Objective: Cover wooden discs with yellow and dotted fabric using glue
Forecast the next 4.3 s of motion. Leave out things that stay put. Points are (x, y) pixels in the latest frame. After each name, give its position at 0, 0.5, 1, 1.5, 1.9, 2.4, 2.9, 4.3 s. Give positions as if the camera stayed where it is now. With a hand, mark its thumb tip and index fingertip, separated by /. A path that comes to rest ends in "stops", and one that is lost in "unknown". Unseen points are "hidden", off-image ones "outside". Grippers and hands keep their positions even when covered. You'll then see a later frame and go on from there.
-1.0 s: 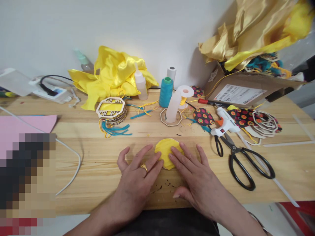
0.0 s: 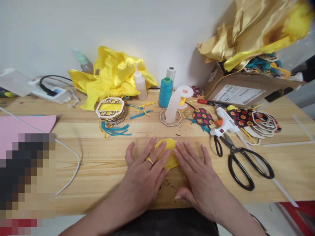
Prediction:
yellow fabric-covered wooden disc: (168, 153) (168, 153) (168, 153) (168, 153) (168, 153) (168, 153) (172, 151) (173, 170)
left hand: (164, 165)/(170, 151) (163, 172)/(169, 153) (164, 180)/(166, 155) (154, 167)/(150, 139) (133, 147)/(149, 148) (145, 148)/(153, 147) (169, 152)/(169, 140) (176, 163)/(177, 155)
right hand: (172, 193)/(175, 151) (171, 193)/(173, 153) (168, 207)/(166, 160) (186, 173)/(189, 139) (198, 142)/(186, 138) (197, 141)/(185, 139) (197, 146)/(188, 138) (178, 151)/(177, 157)

